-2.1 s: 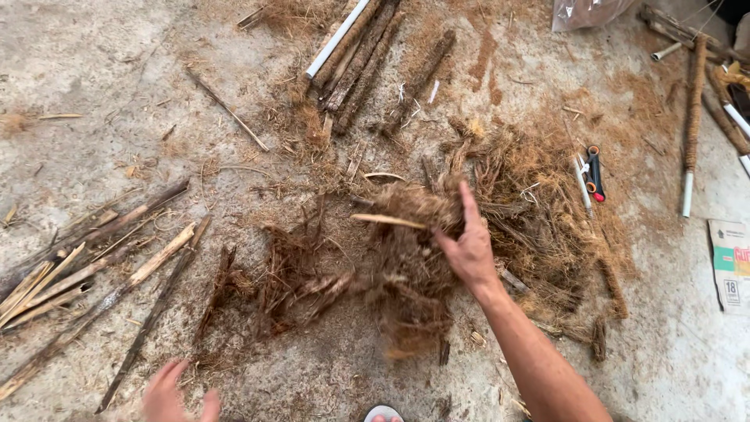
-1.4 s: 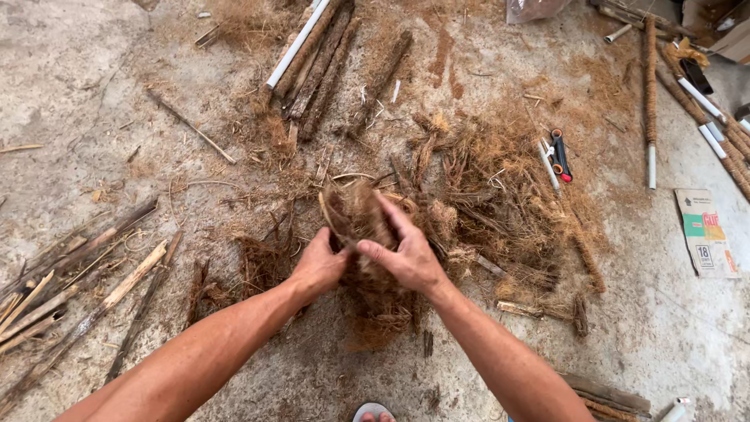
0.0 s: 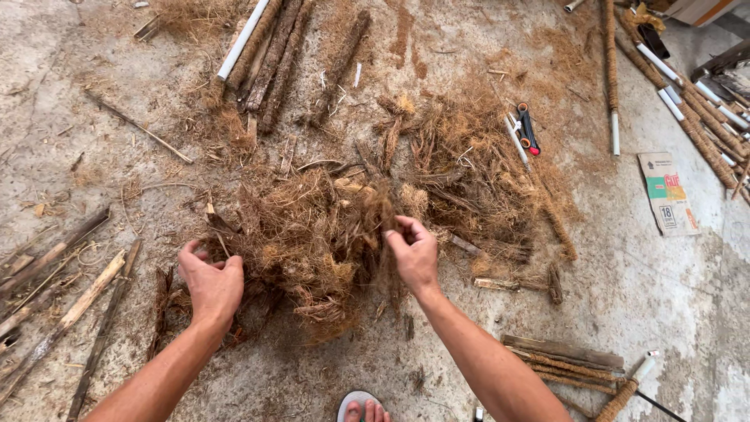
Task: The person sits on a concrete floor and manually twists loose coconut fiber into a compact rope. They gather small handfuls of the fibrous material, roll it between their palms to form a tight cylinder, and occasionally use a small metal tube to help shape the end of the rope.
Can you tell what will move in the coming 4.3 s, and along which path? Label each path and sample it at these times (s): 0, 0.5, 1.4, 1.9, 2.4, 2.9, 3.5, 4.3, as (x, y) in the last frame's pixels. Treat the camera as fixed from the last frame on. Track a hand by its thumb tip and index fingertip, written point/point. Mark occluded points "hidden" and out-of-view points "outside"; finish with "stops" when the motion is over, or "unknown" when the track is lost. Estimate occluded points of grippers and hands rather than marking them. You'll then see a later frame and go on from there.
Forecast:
large clump of coconut fiber and husk: (307, 246) (300, 230) stops
rolled strand of coconut fiber: (382, 234) (397, 229) (322, 232) (319, 233) (332, 229) (334, 225) (335, 229) (352, 227)
left hand: (236, 264)/(194, 240) (336, 277)/(337, 248) (323, 235)/(332, 231) (310, 242)/(328, 231) (325, 251)/(323, 249) (323, 247)/(323, 241) (318, 244)/(318, 248) (217, 227)/(218, 225)
right hand: (390, 233)/(391, 224) (401, 223)/(398, 205) (346, 259)/(344, 238) (344, 233)/(343, 199) (340, 237)/(333, 232) (335, 247)/(333, 225) (333, 243)/(337, 216) (397, 214)/(402, 201)

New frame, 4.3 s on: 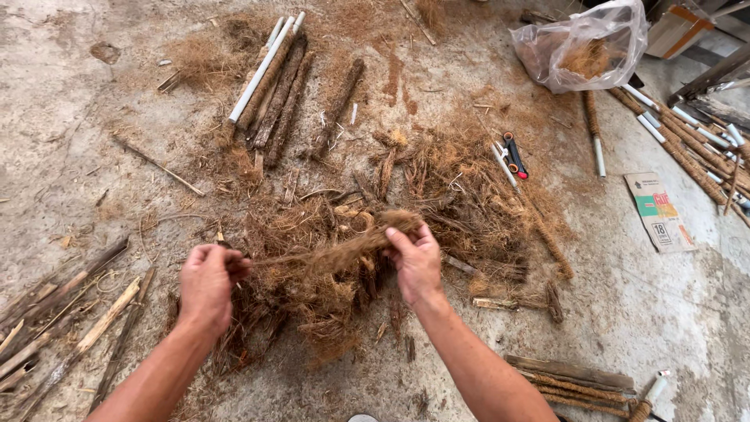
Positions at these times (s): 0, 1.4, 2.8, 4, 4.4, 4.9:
large clump of coconut fiber and husk: (307, 264) (312, 252) (368, 216) stops
rolled strand of coconut fiber: (352, 244) hidden (324, 233) (285, 261) (277, 278) (267, 272)
left hand: (228, 249)/(228, 247) (275, 294)/(251, 274) (328, 280)/(319, 256) (287, 297)/(275, 286) (268, 278)/(276, 263) (264, 284)/(273, 269)
right hand: (392, 230)/(396, 218) (307, 304)/(296, 266) (320, 247)/(314, 221) (282, 280)/(277, 270) (280, 306)/(278, 287) (272, 297)/(273, 261)

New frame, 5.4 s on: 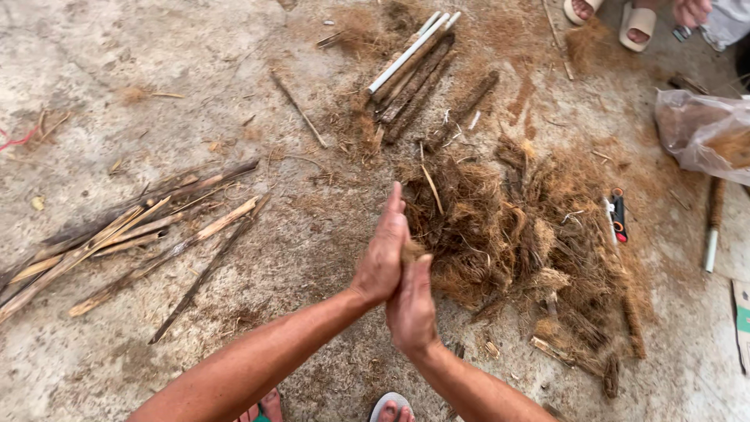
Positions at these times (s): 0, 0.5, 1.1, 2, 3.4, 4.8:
rolled strand of coconut fiber: (411, 253) (420, 237) (375, 219) (366, 239) (383, 237) (383, 237)
coir-wrapped tube: (415, 59) (415, 59) (415, 59) (415, 59) (420, 47) (475, 115)
left hand: (395, 214)/(392, 183) (419, 251)/(426, 231) (350, 191)/(370, 182) (368, 231)/(371, 225) (353, 215)/(345, 196) (353, 209)/(341, 187)
right hand: (429, 260)/(408, 225) (476, 195)/(451, 164) (383, 235)/(377, 215) (394, 210)/(386, 206) (389, 97)/(399, 95) (533, 204)/(532, 188)

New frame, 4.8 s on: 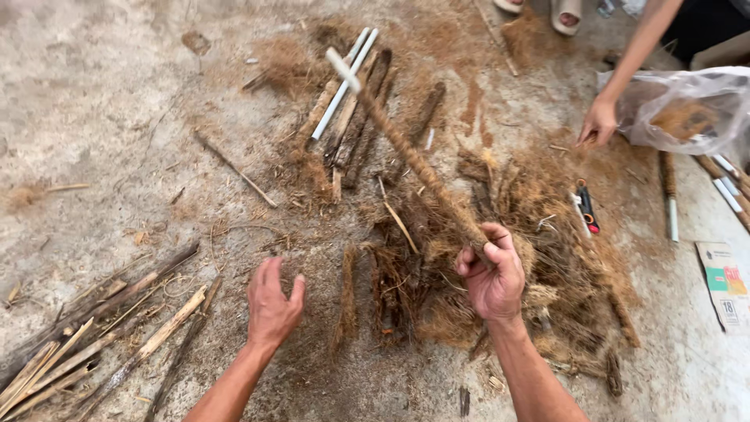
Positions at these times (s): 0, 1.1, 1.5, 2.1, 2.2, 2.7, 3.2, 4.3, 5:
coir-wrapped tube: (412, 158) (483, 338) (504, 349) (508, 350) (505, 349) (500, 341) (500, 332) (493, 326) (470, 327)
left hand: (302, 277)/(283, 254) (252, 298)/(253, 288) (321, 369)/(325, 358) (339, 384)/(348, 365) (337, 386)/(347, 364) (333, 384)/(343, 363) (344, 379)/(346, 354) (366, 361)/(371, 334) (353, 361)/(361, 372)
right hand: (492, 246)/(488, 228) (534, 278)/(533, 259) (539, 269)/(540, 249) (533, 262)/(540, 250) (535, 261)/(539, 252) (534, 260)/(532, 251) (503, 259)/(491, 247) (389, 342)/(375, 315) (388, 348)/(377, 315)

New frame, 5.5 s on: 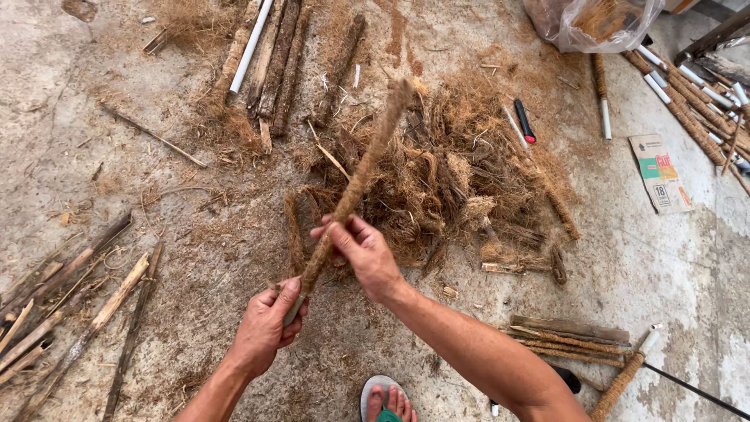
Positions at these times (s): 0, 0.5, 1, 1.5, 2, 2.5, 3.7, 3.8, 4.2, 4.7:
rolled strand of coconut fiber: (293, 232) (293, 232) (293, 232) (293, 232) (293, 232) (293, 232) (293, 232) (293, 232) (278, 232) (268, 179)
coir-wrapped tube: (350, 199) (357, 216) (341, 231) (309, 201) (273, 230) (240, 243) (152, 262) (148, 263) (171, 257) (216, 217)
left hand: (293, 282)/(302, 307) (291, 293)/(299, 314) (269, 299)/(268, 281) (308, 221)/(311, 198) (286, 240)/(282, 216) (250, 258)/(264, 219) (82, 222)/(143, 230) (75, 218)/(143, 228) (147, 225)/(182, 220) (205, 206)/(232, 209)
right hand: (336, 227)/(324, 219) (381, 188)/(365, 181) (419, 161)/(402, 156) (312, 210)/(302, 176) (269, 234)/(247, 212) (259, 245)/(230, 228) (289, 238)/(286, 237) (291, 251)/(293, 248) (292, 260)/(298, 230) (297, 212)/(290, 197)

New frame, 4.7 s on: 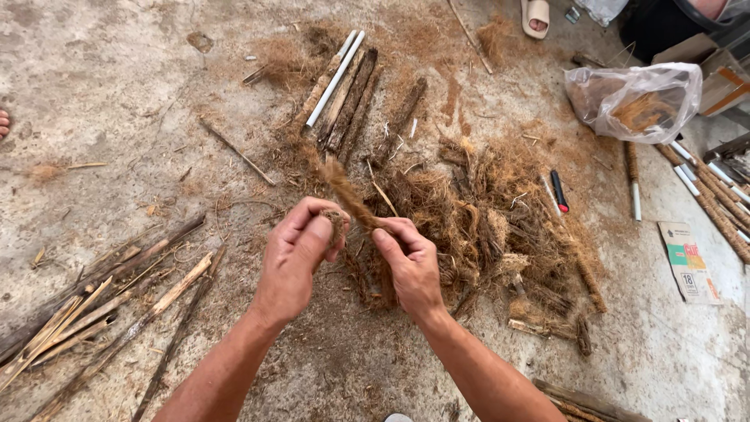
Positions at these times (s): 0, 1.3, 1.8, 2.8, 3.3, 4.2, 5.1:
rolled strand of coconut fiber: (354, 205) (363, 267) (350, 271) stops
coir-wrapped tube: (333, 227) (353, 228) (362, 285) (211, 187) (237, 186) (341, 232) (344, 243)
small loose tuft of coconut fiber: hidden hidden (299, 145) (299, 145) (316, 143) (350, 212) (353, 224)
left hand: (329, 217)/(344, 223) (365, 230)/(360, 202) (431, 268)/(428, 257) (182, 157)/(182, 146) (223, 158)/(227, 142) (331, 225)/(347, 206) (343, 229)/(353, 205)
right hand: (378, 237)/(371, 223) (383, 274)/(390, 253) (443, 277)/(441, 261) (309, 160)/(319, 141) (321, 156)/(330, 138) (378, 234)/(371, 214) (375, 245)/(365, 227)

